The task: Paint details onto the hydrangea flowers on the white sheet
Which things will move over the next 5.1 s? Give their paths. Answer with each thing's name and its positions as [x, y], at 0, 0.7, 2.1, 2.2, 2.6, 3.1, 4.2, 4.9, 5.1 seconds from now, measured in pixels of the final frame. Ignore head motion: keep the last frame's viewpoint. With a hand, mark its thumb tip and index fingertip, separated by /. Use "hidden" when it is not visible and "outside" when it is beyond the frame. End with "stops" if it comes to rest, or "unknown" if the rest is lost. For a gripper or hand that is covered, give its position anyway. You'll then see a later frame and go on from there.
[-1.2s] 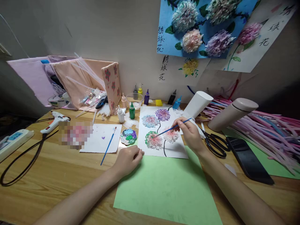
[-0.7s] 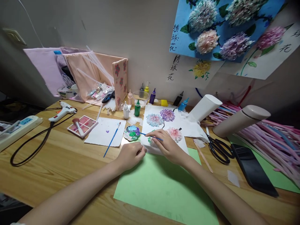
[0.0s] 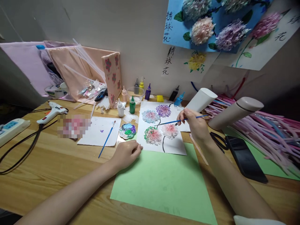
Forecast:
thin blue paintbrush: [181, 121] [174, 124] [176, 123] [174, 123] [175, 123] [166, 123] [173, 119] stops
right hand: [183, 109]/[179, 121] [176, 112]/[175, 123] [176, 112]/[174, 123] [174, 113]/[173, 124] [175, 113]/[174, 123] [166, 120]/[164, 124] [176, 113]/[173, 117] stops

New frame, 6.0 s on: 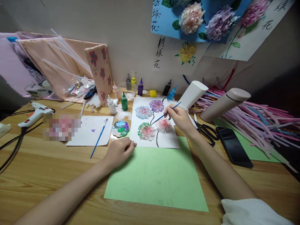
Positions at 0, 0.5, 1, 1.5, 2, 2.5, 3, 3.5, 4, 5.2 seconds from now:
thin blue paintbrush: [165, 115] [165, 114] [165, 115] [167, 113] [153, 118] [138, 129] [136, 130] [173, 129] [174, 131] [174, 131]
left hand: [134, 142]/[129, 152] [134, 142]/[129, 152] [133, 143]/[128, 153] [134, 143]/[129, 153] [134, 143]/[131, 152] [133, 143]/[131, 152] [133, 143]/[130, 152] [133, 146]/[135, 151] [138, 149]/[141, 146] [137, 148]/[142, 147]
right hand: [167, 108]/[165, 114] [167, 108]/[164, 114] [166, 109]/[163, 116] [168, 107]/[165, 114] [157, 115]/[152, 118] [141, 130]/[134, 131] [140, 128]/[134, 130] [177, 131]/[172, 130] stops

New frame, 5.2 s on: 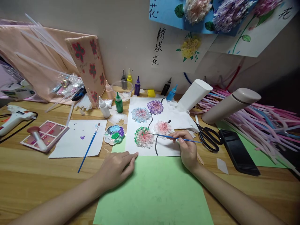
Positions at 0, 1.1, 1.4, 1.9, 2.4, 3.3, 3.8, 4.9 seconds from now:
thin blue paintbrush: [176, 138] [176, 139] [174, 137] [176, 137] [175, 137] [130, 133] [174, 129] [173, 133]
left hand: [133, 159]/[138, 156] [133, 159]/[138, 157] [133, 159]/[138, 156] [133, 159]/[138, 157] [133, 159]/[138, 156] [134, 165]/[137, 164] [133, 163]/[140, 155] [133, 162]/[141, 155]
right hand: [179, 137]/[174, 137] [179, 138]/[172, 140] [178, 137]/[171, 138] [180, 137]/[173, 138] [178, 137]/[172, 138] [129, 133]/[126, 137] [176, 129]/[173, 129] [179, 132]/[177, 134]

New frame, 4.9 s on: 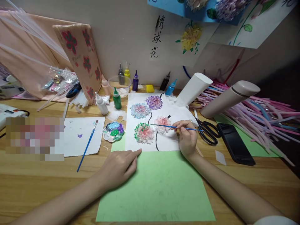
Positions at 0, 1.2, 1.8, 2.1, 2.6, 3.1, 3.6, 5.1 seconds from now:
thin blue paintbrush: [173, 128] [178, 127] [173, 127] [176, 129] [175, 131] [176, 131] [176, 131] [133, 129]
right hand: [180, 127]/[178, 129] [182, 127]/[179, 129] [178, 126]/[176, 129] [180, 127]/[175, 130] [178, 131]/[172, 133] [179, 130]/[173, 133] [179, 131]/[173, 134] [133, 128]/[129, 134]

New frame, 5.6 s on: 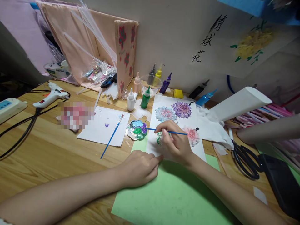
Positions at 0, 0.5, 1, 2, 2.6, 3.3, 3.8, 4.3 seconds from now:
thin blue paintbrush: [164, 131] [223, 137] [213, 137] [213, 138] [213, 137] [211, 138] [205, 145] [185, 163]
left hand: [156, 166]/[161, 160] [155, 163]/[164, 157] [156, 162]/[166, 156] [156, 162]/[166, 156] [156, 162]/[165, 157] [155, 163]/[164, 157] [157, 162]/[164, 156] [196, 194]/[192, 198]
right hand: [163, 130]/[157, 135] [235, 134]/[220, 139] [219, 135]/[207, 139] [221, 135]/[208, 140] [219, 135]/[207, 140] [218, 136]/[206, 140] [213, 148]/[195, 145] [183, 170]/[177, 160]

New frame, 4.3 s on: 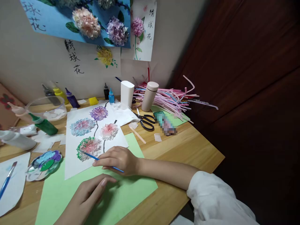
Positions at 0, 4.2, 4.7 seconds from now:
thin blue paintbrush: [102, 161] [94, 140] [94, 139]
right hand: [100, 169]/[94, 165] [92, 140]/[91, 145] [93, 138]/[91, 144]

